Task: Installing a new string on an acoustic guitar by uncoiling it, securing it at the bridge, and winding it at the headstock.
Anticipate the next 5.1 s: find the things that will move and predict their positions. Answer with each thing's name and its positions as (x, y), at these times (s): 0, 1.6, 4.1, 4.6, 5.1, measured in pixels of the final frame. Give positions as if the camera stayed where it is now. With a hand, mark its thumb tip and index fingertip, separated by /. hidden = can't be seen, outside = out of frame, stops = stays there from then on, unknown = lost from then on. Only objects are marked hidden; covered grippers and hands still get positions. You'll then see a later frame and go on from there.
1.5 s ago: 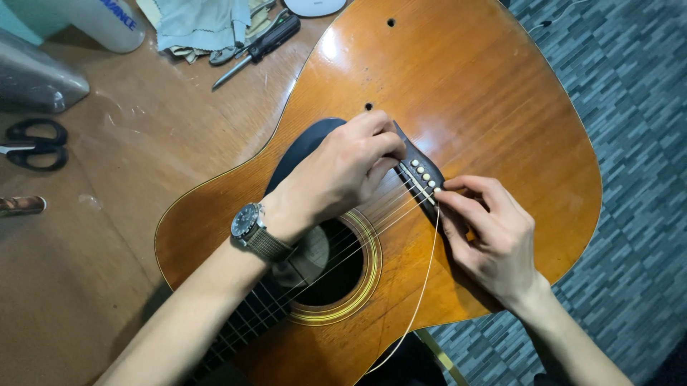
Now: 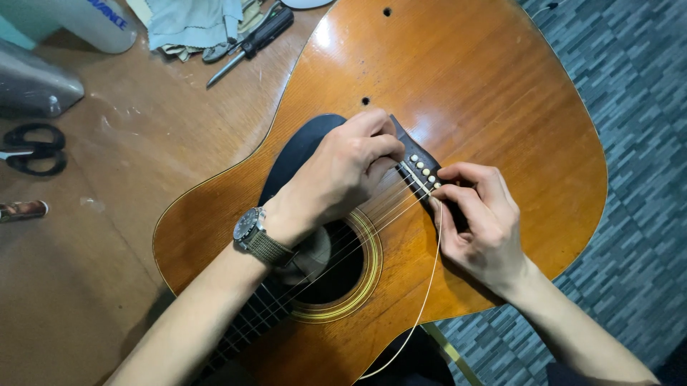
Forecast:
new bronze guitar string: (426, 297) (399, 323) (230, 350) (257, 330) outside
left hand: (395, 157)/(394, 164) (404, 225)/(413, 223) outside unknown
right hand: (435, 194)/(436, 194) (442, 203)/(445, 196) (468, 234)/(430, 202) (447, 245)/(410, 215) (409, 238)/(413, 243)

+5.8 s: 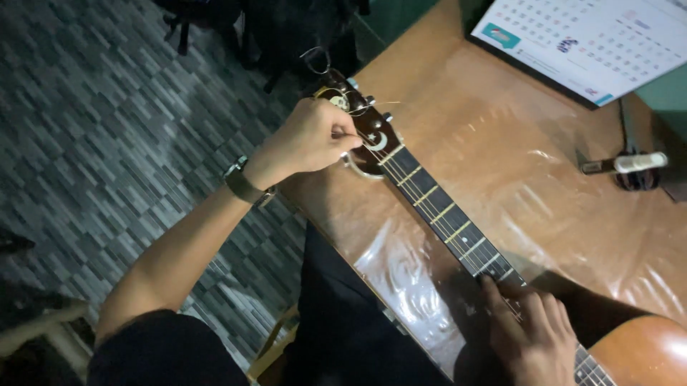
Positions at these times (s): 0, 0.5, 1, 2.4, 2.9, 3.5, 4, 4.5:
new bronze guitar string: (445, 234) (353, 161) (383, 204) (447, 191) (440, 196) (438, 194) (443, 194) (443, 197)
left hand: (359, 139)/(346, 150) (343, 98)/(340, 101) (296, 76)/(293, 89) (325, 152)/(334, 141) (309, 152)/(311, 139) (308, 150)/(311, 138) (304, 143)/(310, 133) (309, 148)/(310, 141)
right hand: (514, 304)/(487, 279) (359, 131)/(352, 116) (363, 107)/(360, 71) (345, 165)/(343, 165) (347, 171)/(343, 175) (344, 169)/(338, 167) (344, 156)/(344, 159) (339, 152)/(344, 145)

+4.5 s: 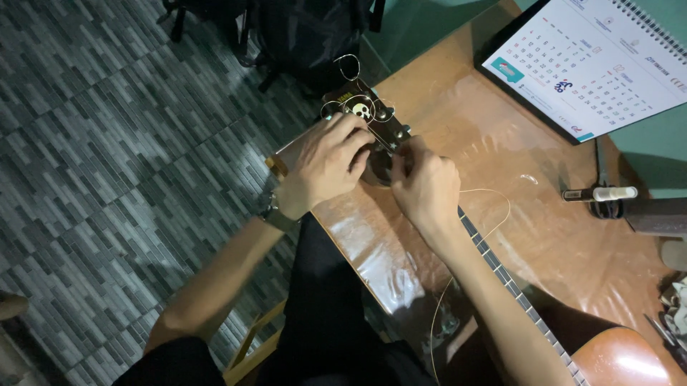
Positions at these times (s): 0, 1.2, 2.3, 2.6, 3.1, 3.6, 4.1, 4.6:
new bronze guitar string: (495, 228) (422, 192) (440, 226) (441, 224) (445, 233) (442, 227) stops
left hand: (367, 150)/(371, 142) (203, 138)/(205, 138) (205, 234)/(204, 231) (287, 266)/(290, 259) (357, 154)/(361, 166) (379, 189)/(350, 146) (374, 171)/(361, 149) (363, 164)/(360, 160)
right hand: (397, 160)/(402, 154) (445, 234)/(444, 231) (324, 180)/(314, 178) (357, 190)/(347, 180) (367, 226)/(362, 210) stops

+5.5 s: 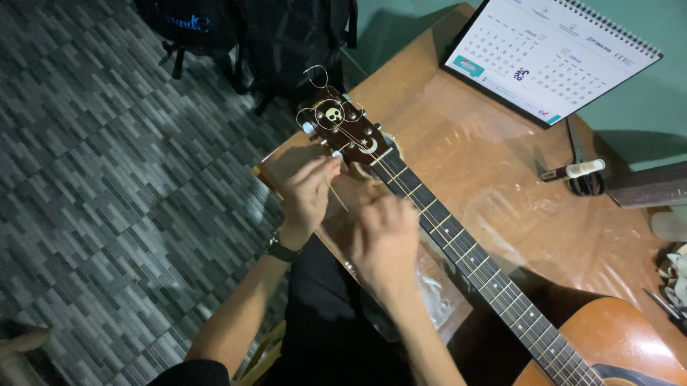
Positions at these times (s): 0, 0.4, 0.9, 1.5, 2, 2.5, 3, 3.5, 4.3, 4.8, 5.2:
new bronze guitar string: (421, 214) (378, 168) (373, 160) (376, 169) (383, 170) (385, 171) (384, 170) (386, 172) (384, 170) (388, 173) (390, 179)
left hand: (334, 169)/(342, 159) (322, 156)/(329, 148) (321, 155)/(330, 150) (322, 154)/(328, 147) (342, 165)/(341, 155) (332, 152)/(344, 167) (341, 164)/(337, 152) (341, 160)/(336, 157) (351, 149)/(356, 139) (365, 151)/(364, 151) (364, 152)/(361, 152)
right hand: (363, 219)/(362, 204) (389, 181)/(385, 180) (380, 165)/(385, 163) (385, 182)/(373, 170) (394, 195)/(373, 169) (394, 193)/(373, 170) (394, 197)/(374, 172) (393, 194)/(372, 170) (399, 200)/(375, 168) (395, 198)/(376, 168) (400, 205)/(386, 181)

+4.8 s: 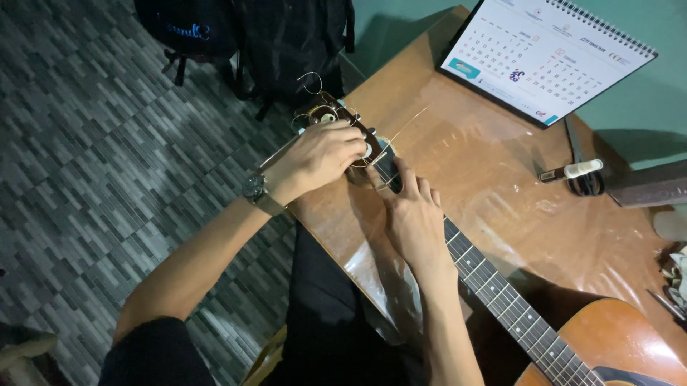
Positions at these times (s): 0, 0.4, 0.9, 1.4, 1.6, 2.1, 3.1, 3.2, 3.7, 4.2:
left hand: (360, 156)/(359, 156) (360, 156)/(356, 156) (332, 174)/(331, 159) (335, 163)/(328, 158) (340, 171)/(334, 161) (332, 160)/(338, 174) (342, 172)/(335, 168) (337, 169)/(334, 172) (331, 160)/(338, 179) (342, 171)/(336, 173)
right hand: (391, 202)/(371, 171) (396, 208)/(381, 185) stops

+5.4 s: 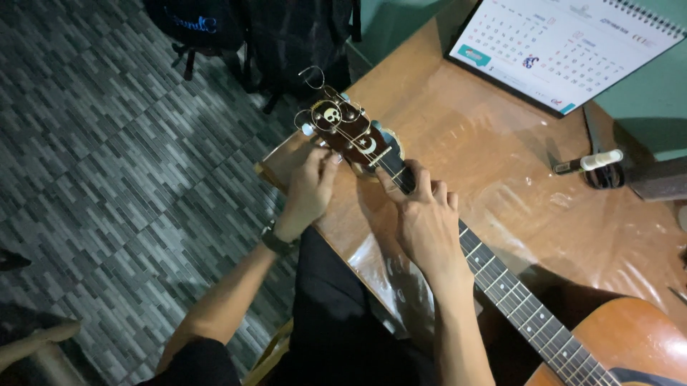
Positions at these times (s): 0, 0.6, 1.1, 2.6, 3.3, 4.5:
new bronze guitar string: (388, 174) (390, 171) (387, 173) (393, 186) stops
left hand: (343, 161)/(339, 164) (342, 162)/(338, 158) (336, 151)/(338, 163) (339, 160)/(336, 163) (327, 150)/(341, 167) (330, 152)/(346, 166)
right hand: (404, 202)/(380, 173) (403, 201)/(381, 172) (405, 201)/(381, 172) (415, 213)/(395, 189) (410, 169)/(407, 158) (378, 115)/(389, 95)

